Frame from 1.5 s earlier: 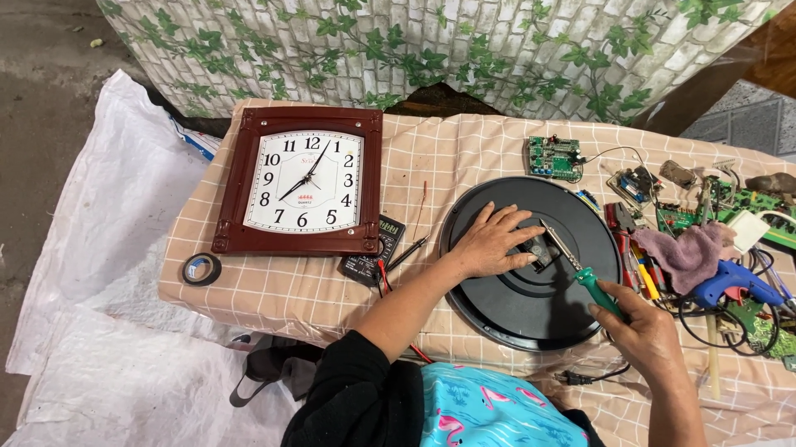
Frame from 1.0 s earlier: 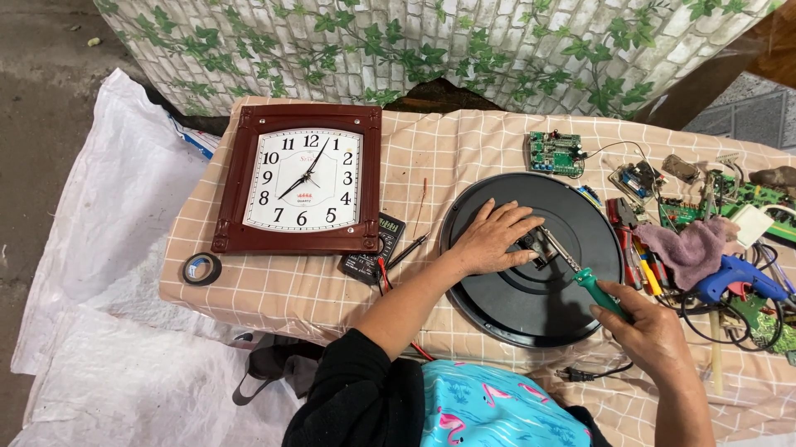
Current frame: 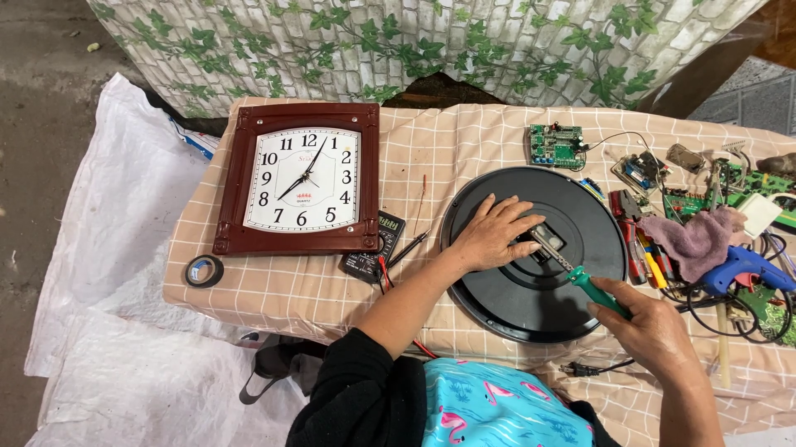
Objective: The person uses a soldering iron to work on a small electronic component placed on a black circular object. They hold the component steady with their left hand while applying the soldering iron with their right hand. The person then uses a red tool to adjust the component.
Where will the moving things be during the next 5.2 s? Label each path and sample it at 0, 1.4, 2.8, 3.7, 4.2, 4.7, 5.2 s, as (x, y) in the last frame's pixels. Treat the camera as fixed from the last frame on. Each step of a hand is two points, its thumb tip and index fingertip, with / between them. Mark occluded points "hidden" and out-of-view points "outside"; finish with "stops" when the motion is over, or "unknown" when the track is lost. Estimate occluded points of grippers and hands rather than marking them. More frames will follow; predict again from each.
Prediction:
green-handled soldering iron: (578, 276) (573, 273) (578, 278) (695, 261) (683, 262) (672, 230) (670, 232)
right hand: (595, 309)/(594, 286) (591, 305)/(589, 281) (593, 309)/(593, 285) (693, 289)/(712, 270) (680, 285)/(697, 270) (668, 249)/(684, 235) (664, 253)/(679, 239)

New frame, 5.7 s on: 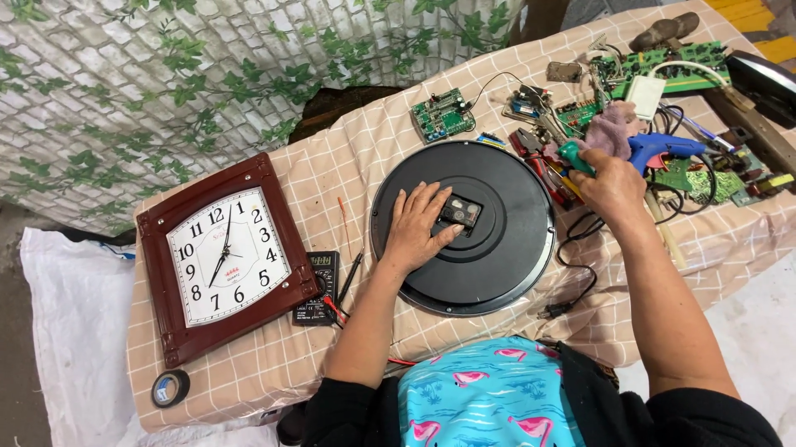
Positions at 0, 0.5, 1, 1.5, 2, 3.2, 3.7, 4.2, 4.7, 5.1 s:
green-handled soldering iron: (570, 151) (570, 150) (519, 206) (508, 234) (510, 247) stops
left hand: (457, 228)/(450, 189) (450, 219)/(447, 185) (404, 192)/(400, 163) (410, 197)/(405, 166) (448, 213)/(453, 188) stops
right hand: (573, 172)/(582, 154) (574, 170)/(584, 151) (542, 234)/(537, 202) (535, 260)/(525, 232) (540, 273)/(529, 245) (528, 278)/(525, 254) stops

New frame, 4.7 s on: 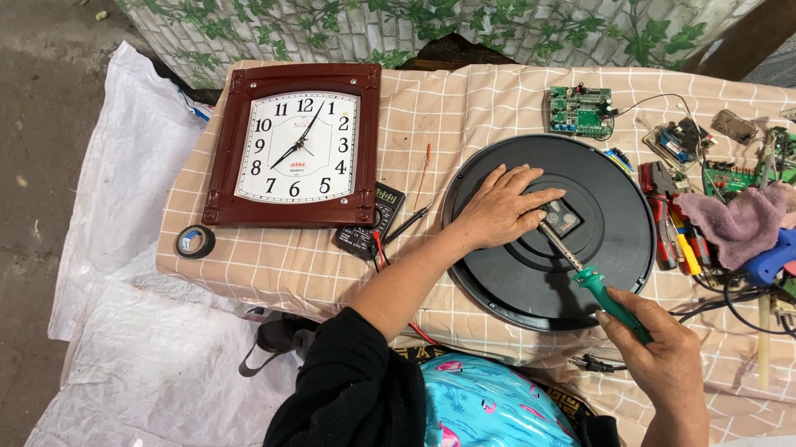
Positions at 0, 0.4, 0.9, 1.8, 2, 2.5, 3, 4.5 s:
green-handled soldering iron: (590, 278) (590, 278) (589, 278) (589, 279) (589, 279) (589, 279) (606, 284) (741, 221)
right hand: (604, 320)/(613, 292) (603, 320)/(614, 291) (598, 323)/(610, 292) (600, 322)/(610, 291) (600, 322)/(610, 291) (599, 325)/(608, 289) (623, 333)/(629, 293) (734, 248)/(763, 229)

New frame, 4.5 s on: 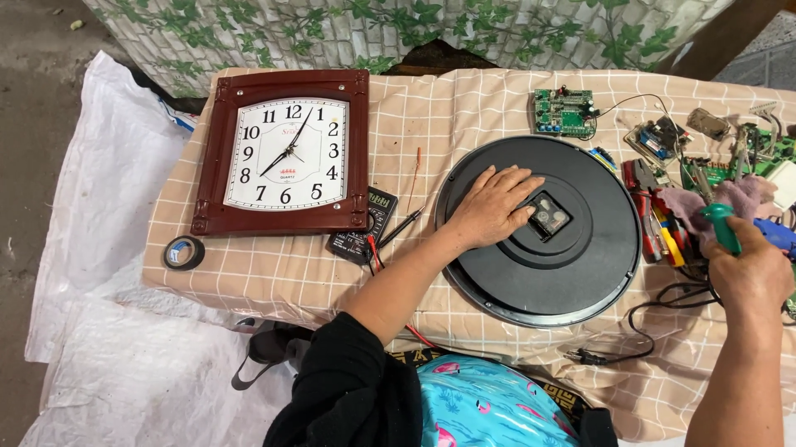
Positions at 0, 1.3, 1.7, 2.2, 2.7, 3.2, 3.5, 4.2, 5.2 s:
right hand: (712, 239)/(737, 220) (702, 241)/(727, 218) (705, 242)/(725, 218) (703, 242)/(724, 218) (700, 245)/(723, 219) (699, 246)/(721, 220) (699, 247)/(721, 220) (696, 249)/(718, 223) (701, 254)/(727, 232)

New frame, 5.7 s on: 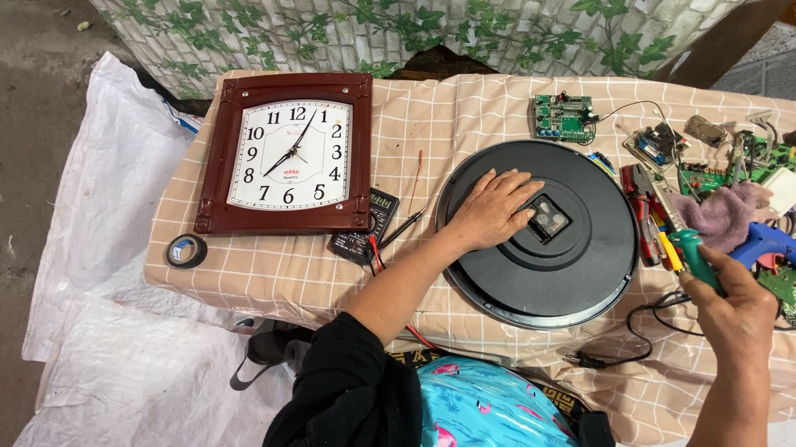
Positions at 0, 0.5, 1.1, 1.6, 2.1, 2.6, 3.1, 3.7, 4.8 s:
green-handled soldering iron: (685, 240) (613, 265) (594, 262) (592, 263) (583, 258) (590, 260) (587, 257) (587, 260) (580, 262)
right hand: (682, 277)/(703, 249) (631, 309)/(634, 273) (615, 307)/(616, 271) (610, 306)/(613, 273) (597, 296)/(602, 265) (608, 302)/(610, 269) (602, 295)/(606, 267) (601, 297)/(608, 270) (589, 295)/(593, 270)

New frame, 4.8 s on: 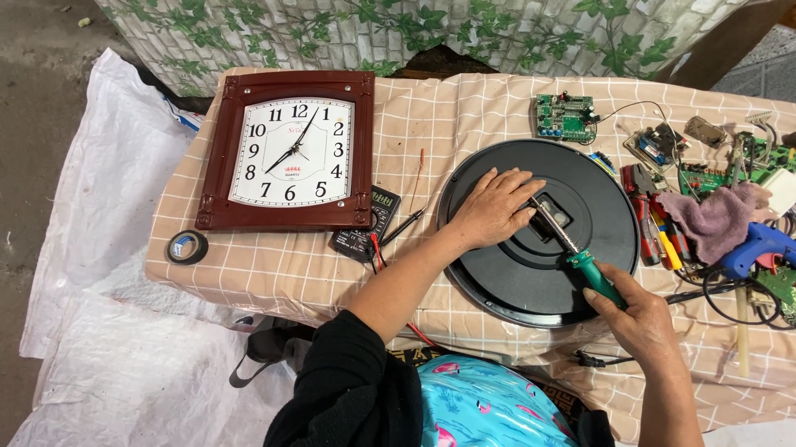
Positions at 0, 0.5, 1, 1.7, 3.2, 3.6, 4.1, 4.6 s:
green-handled soldering iron: (581, 261) (585, 259) (585, 260) (588, 254) (600, 263) (597, 267) stops
right hand: (590, 294)/(593, 269) (593, 293)/(598, 268) (593, 293)/(597, 271) (597, 290)/(603, 260) (605, 291)/(617, 267) (603, 295)/(613, 273) (603, 297)/(612, 275) (595, 294)/(605, 275)

